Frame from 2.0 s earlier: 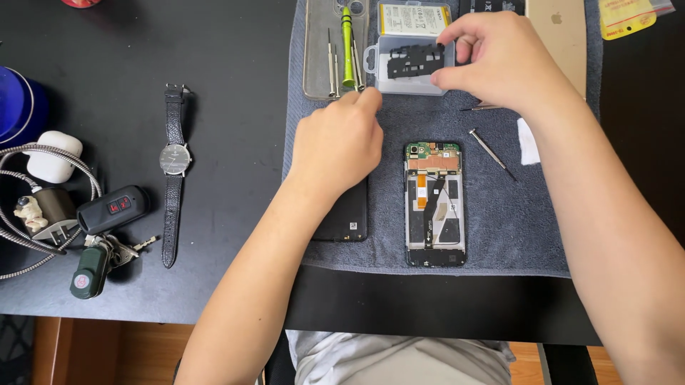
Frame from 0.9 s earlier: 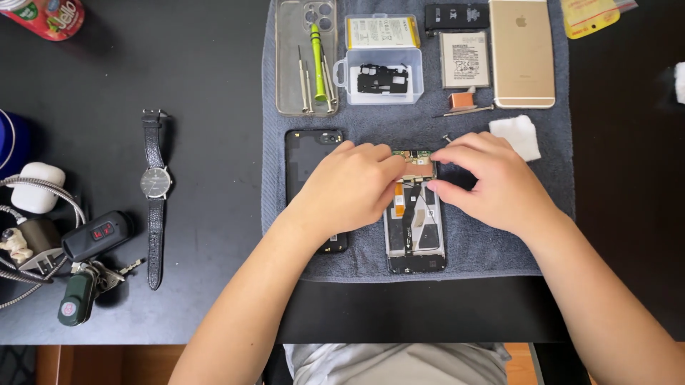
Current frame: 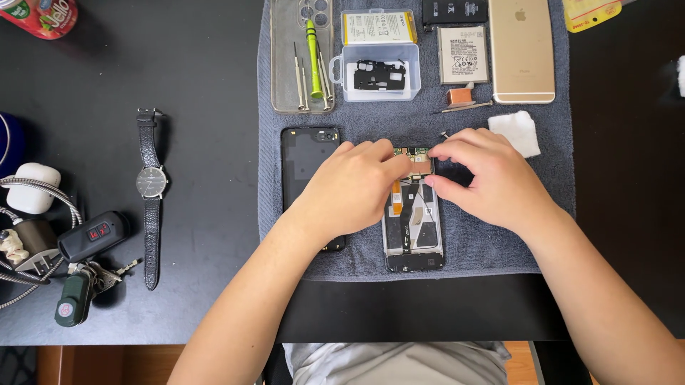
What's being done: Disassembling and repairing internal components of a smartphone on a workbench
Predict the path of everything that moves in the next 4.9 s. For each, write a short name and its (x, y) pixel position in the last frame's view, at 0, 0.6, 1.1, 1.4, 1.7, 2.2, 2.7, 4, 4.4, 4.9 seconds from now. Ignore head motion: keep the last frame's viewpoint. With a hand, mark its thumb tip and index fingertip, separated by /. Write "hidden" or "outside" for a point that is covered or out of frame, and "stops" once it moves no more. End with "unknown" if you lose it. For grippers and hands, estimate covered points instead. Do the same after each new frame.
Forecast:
left hand: (388, 181)/(403, 181) (387, 184)/(408, 177) (391, 185)/(406, 176) (394, 185)/(403, 175) (399, 189)/(404, 170) (392, 190)/(398, 174) (397, 201)/(409, 178) (408, 199)/(421, 181) (410, 200)/(420, 182) (399, 199)/(415, 178)

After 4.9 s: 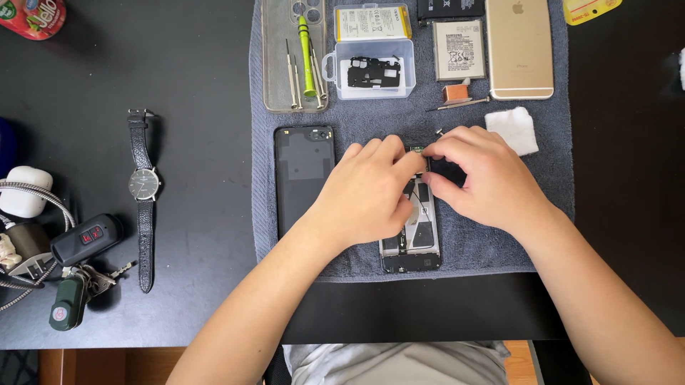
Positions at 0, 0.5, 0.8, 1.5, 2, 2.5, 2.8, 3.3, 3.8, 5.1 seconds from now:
left hand: (395, 198)/(411, 177) (388, 197)/(408, 180) (389, 198)/(405, 188) (403, 182)/(408, 177) (408, 188)/(409, 189) (367, 149)/(368, 151) (370, 153)/(367, 154) (375, 153)/(369, 159) (373, 151)/(366, 161) (377, 151)/(371, 163)

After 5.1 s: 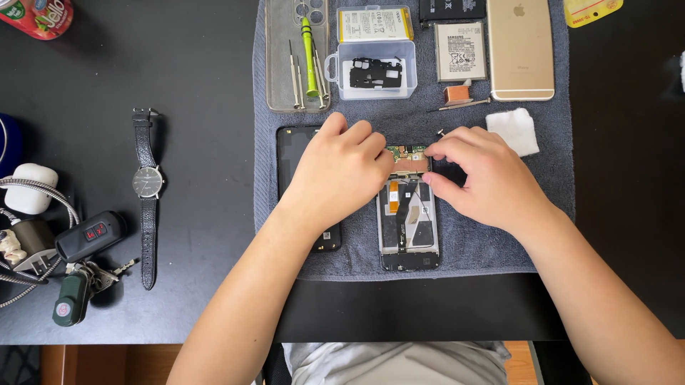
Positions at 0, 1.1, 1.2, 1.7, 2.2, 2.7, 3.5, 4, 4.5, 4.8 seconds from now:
left hand: (379, 153)/(372, 165) (380, 145)/(368, 157) (367, 135)/(357, 146) (349, 129)/(345, 135) (351, 142)/(348, 135) (355, 131)/(353, 124) (398, 144)/(392, 154) (414, 162)/(392, 156) (404, 153)/(394, 158) (404, 148)/(391, 161)

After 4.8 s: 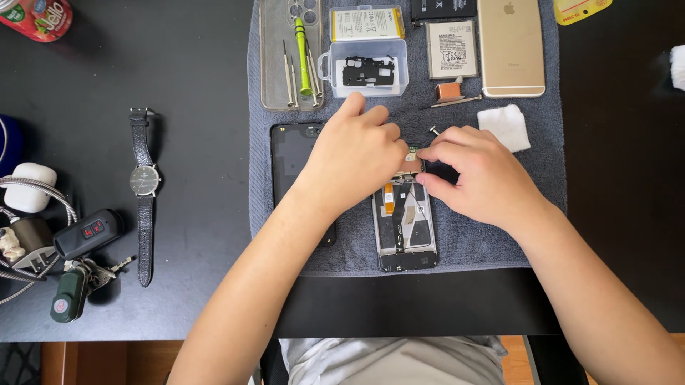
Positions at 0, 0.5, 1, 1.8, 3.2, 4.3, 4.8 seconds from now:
left hand: (397, 145)/(384, 158) (400, 143)/(384, 158) (395, 139)/(377, 149) (349, 126)/(356, 130) (343, 132)/(339, 130) (356, 118)/(351, 131) (360, 126)/(357, 134)

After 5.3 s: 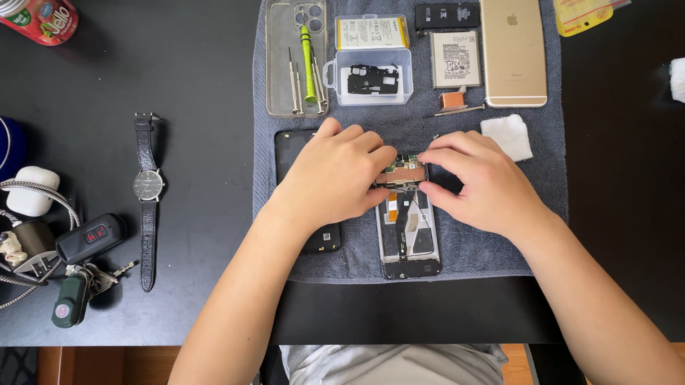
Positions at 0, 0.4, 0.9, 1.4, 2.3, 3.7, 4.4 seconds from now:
green motherboard with copper shield: (401, 172) (402, 172) (405, 171) (409, 171) (410, 170) (410, 163) (410, 160)
left hand: (383, 191)/(378, 168) (381, 189)/(380, 168) (383, 185)/(377, 171) (383, 182)/(379, 172) (383, 180)/(380, 176) (397, 179)/(397, 149) (396, 178)/(399, 152)
right hand: (424, 181)/(419, 160) (422, 182)/(411, 158) (427, 177)/(417, 159) (428, 176)/(420, 159) (423, 179)/(417, 166) (439, 156)/(435, 162) (445, 157)/(440, 170)

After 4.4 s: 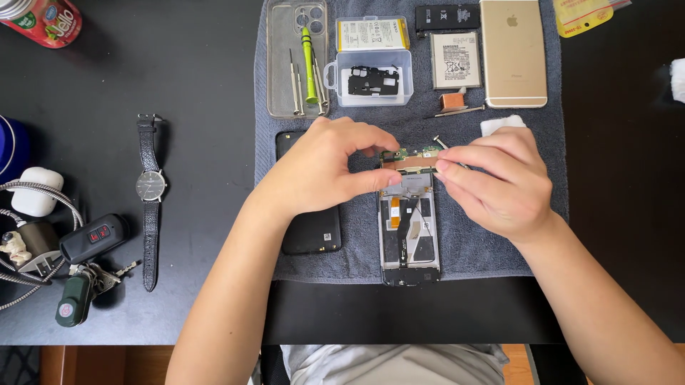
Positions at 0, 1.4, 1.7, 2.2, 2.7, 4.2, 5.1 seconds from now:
green motherboard with copper shield: (410, 161) (404, 133) (403, 112) (369, 78) stops
opened smartphone chassis: (408, 225) (408, 225) (408, 225) (408, 225) (408, 225) (425, 197) (395, 209)
silver precision screwdriver: (443, 144) (443, 144) (443, 144) (443, 144) (443, 144) (476, 130) (485, 134)
left hand: (396, 179)/(399, 154) (358, 132)/(349, 133) (345, 119)/(336, 134) (330, 118)/(325, 129) (346, 141)/(340, 147) (393, 219)/(392, 177) (383, 247)/(382, 185)
right hand: (444, 158)/(440, 171) (427, 147)/(422, 131) (425, 128)/(424, 108) (390, 87)/(391, 80) (416, 100)/(414, 101) (483, 145)/(474, 119) (487, 140)/(490, 122)

